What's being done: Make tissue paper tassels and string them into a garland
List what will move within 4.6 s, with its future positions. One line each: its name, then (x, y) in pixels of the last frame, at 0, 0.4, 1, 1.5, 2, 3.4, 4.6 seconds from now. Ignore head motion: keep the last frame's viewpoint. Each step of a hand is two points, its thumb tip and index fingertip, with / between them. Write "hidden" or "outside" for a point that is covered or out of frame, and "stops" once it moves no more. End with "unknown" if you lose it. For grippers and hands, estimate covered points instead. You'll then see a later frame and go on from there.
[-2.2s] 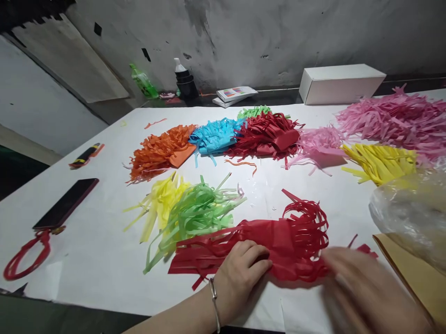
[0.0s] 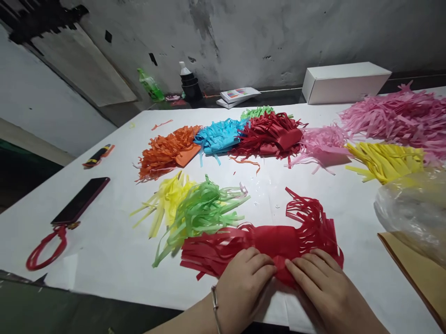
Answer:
red fringed tissue paper tassel: (280, 258) (278, 260) (279, 247) (279, 253) (278, 261) (275, 270) (276, 274)
left hand: (273, 278)/(282, 275) (261, 272)/(269, 273) (264, 237)/(258, 241) (270, 251)/(273, 253) (272, 265)/(274, 271) (270, 272)/(267, 281) (265, 279)/(267, 283)
right hand: (308, 278)/(288, 267) (311, 276)/(293, 267) (303, 257)/(291, 245) (292, 267)/(284, 263) (301, 275)/(284, 267) (300, 284)/(281, 275) (296, 278)/(283, 273)

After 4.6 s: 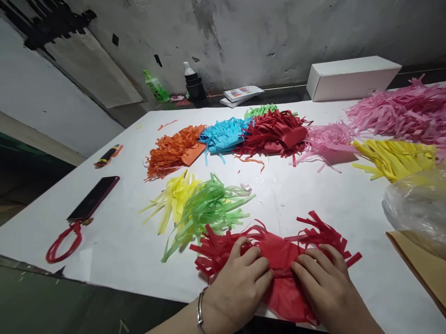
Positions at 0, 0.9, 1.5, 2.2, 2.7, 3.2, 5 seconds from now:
red fringed tissue paper tassel: (282, 270) (282, 271) (285, 262) (292, 263) (375, 268) outside hidden
left hand: (271, 275)/(273, 279) (266, 266)/(268, 274) (282, 268)/(275, 277) (288, 284)/(299, 281) unknown
right hand: (302, 274)/(288, 269) (312, 278)/(295, 276) (299, 273)/(286, 271) (310, 272)/(294, 268) unknown

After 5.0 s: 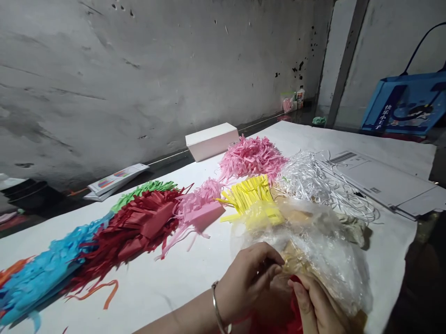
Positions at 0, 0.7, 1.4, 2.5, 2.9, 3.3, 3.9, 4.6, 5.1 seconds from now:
left hand: (280, 263)/(281, 268) outside outside outside outside outside outside outside outside

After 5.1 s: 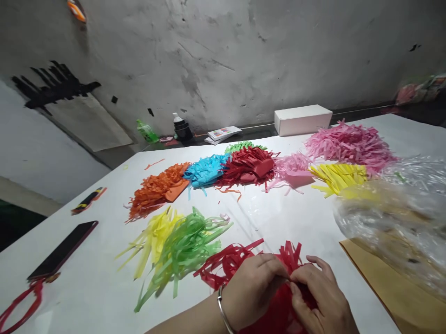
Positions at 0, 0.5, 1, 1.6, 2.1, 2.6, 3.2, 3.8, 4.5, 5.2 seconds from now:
red fringed tissue paper tassel: (286, 289) (207, 219) stops
red fringed tissue paper tassel: (233, 264) (248, 286) (261, 299) (262, 286) (271, 266) (264, 277) (267, 277) (259, 284) (262, 285) (264, 270)
left hand: (282, 277)/(292, 285) (188, 246)/(189, 227) (242, 295)/(248, 291) (235, 304)/(244, 276) (252, 284)/(256, 291) (253, 293)/(262, 291) (251, 284)/(259, 288) (200, 277)/(219, 253) (257, 320)/(258, 282) (237, 260)/(235, 266)
right hand: (299, 283)/(295, 288) (239, 323)/(230, 311) (294, 303)/(281, 286) (289, 305)/(277, 306) (289, 295)/(272, 279) (278, 300)/(263, 293) (315, 288)/(298, 261) (286, 301)/(274, 297) (280, 304)/(267, 297) (281, 258)/(278, 262)

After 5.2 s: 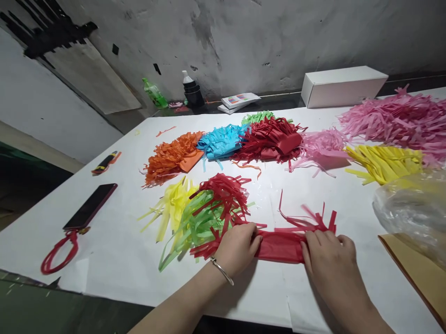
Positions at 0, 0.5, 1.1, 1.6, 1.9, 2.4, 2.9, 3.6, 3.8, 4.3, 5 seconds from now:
red fringed tissue paper tassel: (281, 247) (277, 245) (279, 246) (276, 250) (276, 252) (275, 251) (271, 250) (271, 250) (273, 248) (275, 260) (280, 260)
left hand: (257, 236)/(255, 242) (257, 232)/(262, 237) (262, 235)/(267, 236) (258, 237)/(266, 239) (261, 244)/(270, 243) (259, 244)/(258, 250) (262, 246)/(263, 248) (262, 250)/(264, 250) (264, 246)/(263, 250) (265, 256)/(261, 261) (262, 249)/(262, 253)
right hand: (308, 242)/(304, 245) (295, 243)/(287, 232) (296, 246)/(289, 239) (296, 251)/(289, 254) (295, 253)/(286, 261) (297, 257)/(288, 267) (280, 262)/(282, 264) (287, 258)/(280, 263) (285, 254)/(284, 267) (300, 268)/(285, 269) (303, 263)/(296, 263)

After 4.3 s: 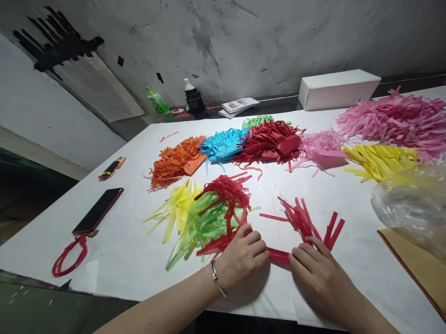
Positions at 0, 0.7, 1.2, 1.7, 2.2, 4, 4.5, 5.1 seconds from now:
red fringed tissue paper tassel: (278, 256) (283, 256) (279, 254) (282, 254) (283, 253) outside outside (432, 247)
left hand: (268, 253)/(265, 258) (266, 247)/(265, 250) (275, 253)/(272, 257) (270, 248)/(272, 253) (278, 252)/(273, 258) outside/(445, 230) (403, 204)/(409, 212) (419, 214)/(423, 218)
right hand: (302, 263)/(288, 264) (305, 258)/(298, 258) (291, 256)/(286, 269) (303, 256)/(294, 262) (300, 259)/(288, 262) unknown

